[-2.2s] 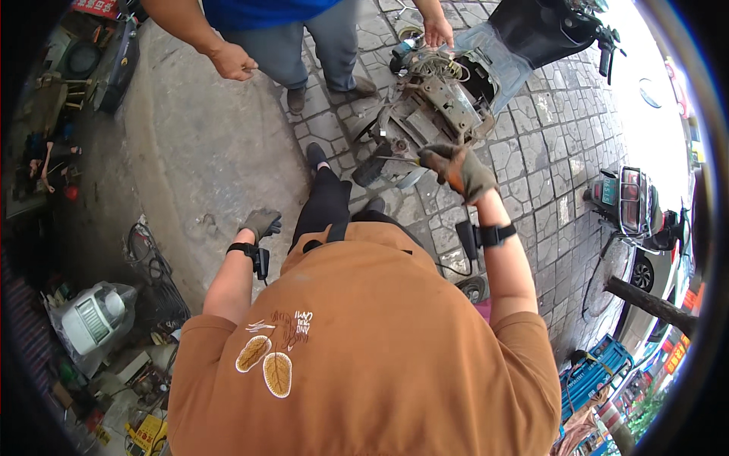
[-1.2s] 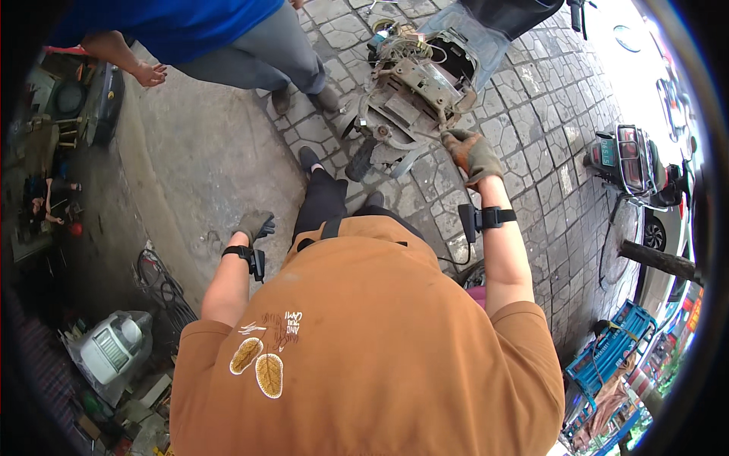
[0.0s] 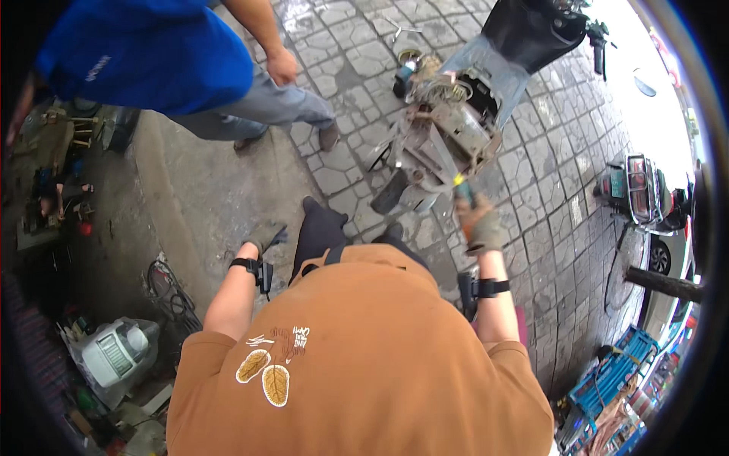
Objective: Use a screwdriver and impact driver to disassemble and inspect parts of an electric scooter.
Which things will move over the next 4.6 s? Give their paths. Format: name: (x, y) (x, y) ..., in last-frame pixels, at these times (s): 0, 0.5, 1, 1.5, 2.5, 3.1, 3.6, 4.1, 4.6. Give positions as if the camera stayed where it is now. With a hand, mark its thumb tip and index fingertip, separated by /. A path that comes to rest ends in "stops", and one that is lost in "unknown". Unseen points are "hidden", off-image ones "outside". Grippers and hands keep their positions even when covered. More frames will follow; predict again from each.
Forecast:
green and yellow screwdriver: (457, 179) (437, 182) (418, 173) (372, 157) (322, 10) (360, 47) (376, 55) (377, 68) (377, 68)
small green socket case: hidden hidden hidden (483, 67) (483, 67) (483, 67) (483, 67) (488, 73) (493, 78)
left hand: (283, 226)/(285, 231) (237, 209)/(239, 211) (245, 166)/(246, 171) (264, 84)/(263, 89) (305, 36)/(304, 38) (342, 65)/(342, 63) (358, 68)/(361, 67) (357, 61)/(356, 61) (338, 58)/(336, 59)
right hand: (462, 198)/(467, 192) (431, 216)/(434, 215) (403, 198)/(415, 201) (371, 182)/(384, 191) (389, 96)/(392, 116) (387, 110)/(391, 120) (398, 101)/(401, 107) (469, 52)/(487, 60) (485, 73)/(503, 87)

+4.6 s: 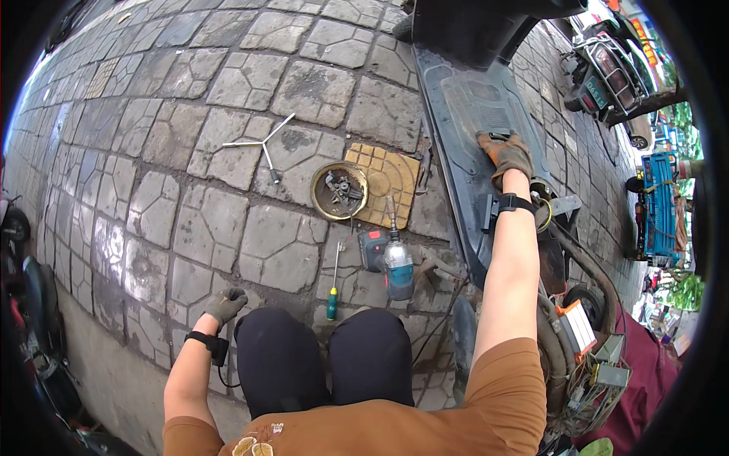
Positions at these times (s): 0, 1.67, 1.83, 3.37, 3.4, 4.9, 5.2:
blue cordless impact driver: (395, 264) (395, 264) (395, 264) (412, 265) (411, 265) (389, 274) (390, 274)
small green socket case: (499, 137) (280, 242) (271, 241) (279, 248) (280, 248) hidden (271, 241)
left hand: (246, 298)/(242, 293) (282, 248)/(266, 232) (269, 244)/(254, 230) (281, 231)/(278, 228) (282, 232)/(277, 228) (316, 194)/(319, 197) (274, 234)/(264, 226)
right hand: (484, 138)/(513, 137) (401, 254)/(403, 228) (444, 256)/(446, 240) (392, 271)/(393, 265) (396, 271)/(393, 263) (383, 265)/(383, 263) (382, 267)/(382, 265)

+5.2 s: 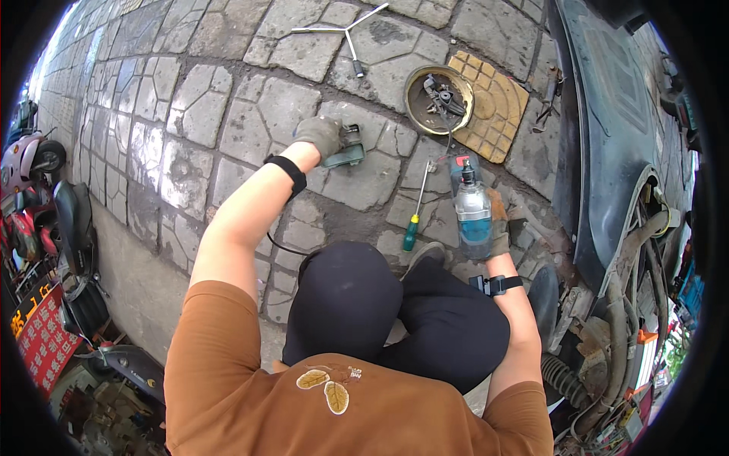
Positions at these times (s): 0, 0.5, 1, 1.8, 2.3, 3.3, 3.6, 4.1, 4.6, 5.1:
blue cordless impact driver: (473, 212) (473, 229) (491, 385) hidden outside (569, 450) (597, 431) (606, 410) (604, 412) (608, 406)
left hand: (348, 137)/(336, 125) (295, 235)/(291, 236) (159, 361)/(176, 340) unknown
right hand: (467, 201)/(466, 199) (456, 231)/(459, 223) (488, 396)/(492, 381) unknown

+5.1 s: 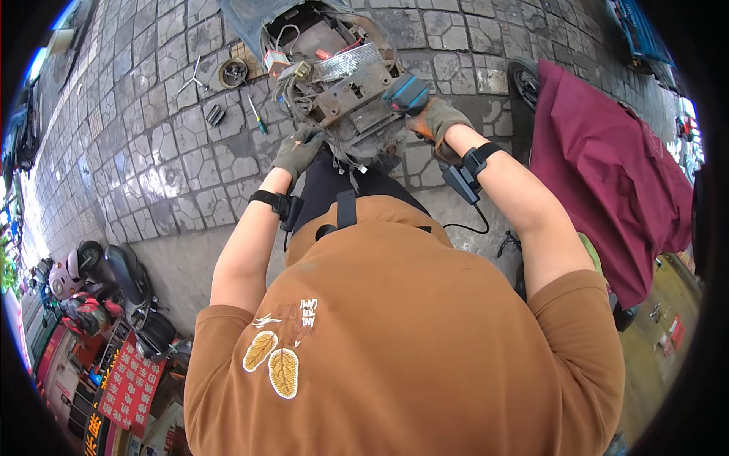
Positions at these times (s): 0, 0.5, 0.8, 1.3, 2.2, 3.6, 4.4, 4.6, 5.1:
blue cordless impact driver: (407, 97) (406, 89) (409, 91) (412, 90) (413, 86) (386, 119) (412, 126) (408, 136) (410, 118)
left hand: (320, 136)/(318, 134) (340, 144)/(335, 141) (333, 146)/(331, 144) (306, 158)/(305, 157) (299, 171)/(297, 172) (357, 151)/(352, 133) (383, 158)/(383, 133) (386, 157)/(384, 137) (398, 137)/(398, 131)
right hand: (418, 120)/(420, 115) (423, 108)/(428, 105) (418, 115)/(421, 109) (418, 119)/(424, 115) (410, 119)/(420, 117) (390, 144)/(389, 131) (415, 140)/(419, 128) (417, 142)/(414, 122) (408, 142)/(403, 127)

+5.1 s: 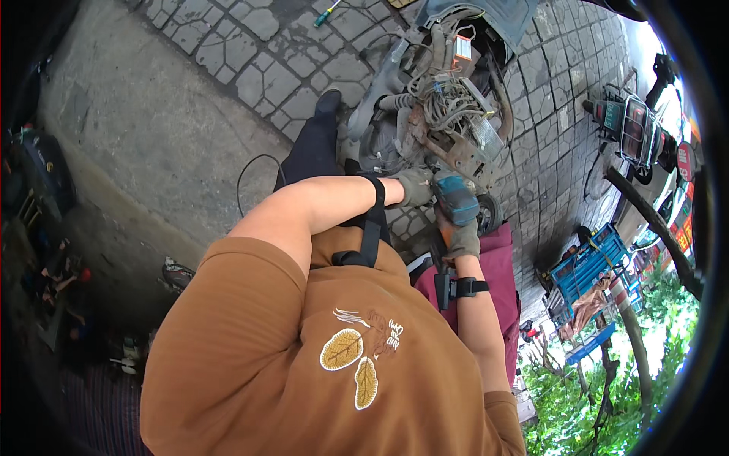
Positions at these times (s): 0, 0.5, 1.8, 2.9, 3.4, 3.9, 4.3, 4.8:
blue cordless impact driver: (456, 199) (461, 195) (464, 191) (460, 175) (461, 184) (460, 184) (459, 182) (465, 183)
left hand: (429, 192)/(430, 184) (432, 193)/(429, 191) (422, 165)/(418, 153) (429, 167)/(414, 167) (425, 173)/(414, 170) (418, 170)/(412, 167) (381, 138)/(370, 130) (418, 178)/(419, 189)
right hand: (438, 209)/(442, 194) (454, 207)/(454, 195) (446, 203)/(450, 188) (444, 190)/(449, 177) (447, 195)/(449, 186) (443, 193)/(444, 184) (442, 193)/(442, 184) (449, 186)/(445, 175)

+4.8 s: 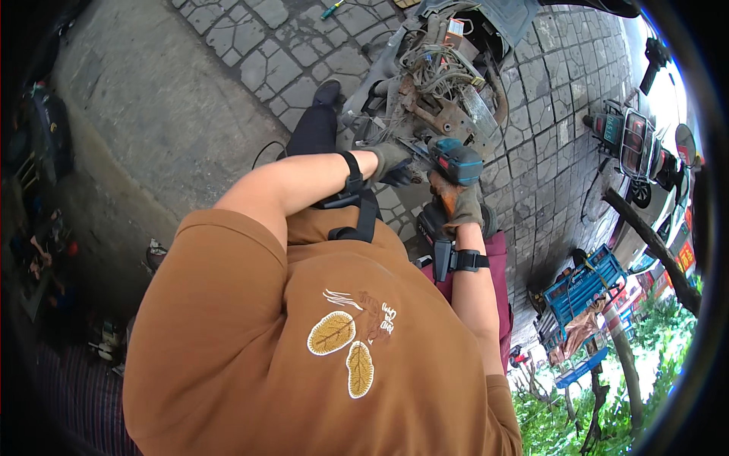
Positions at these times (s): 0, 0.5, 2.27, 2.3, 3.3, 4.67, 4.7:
blue cordless impact driver: (454, 164) (454, 153) (461, 164) (460, 164) (462, 165) (335, 212) (325, 210)
left hand: (405, 157)/(406, 169) (382, 136)/(389, 144) unknown
right hand: (438, 166)/(434, 156) (432, 164)/(431, 149) (441, 173)/(440, 160) (438, 172)/(439, 160) (440, 178)/(442, 165) (336, 233)/(323, 223) (331, 230)/(315, 221)

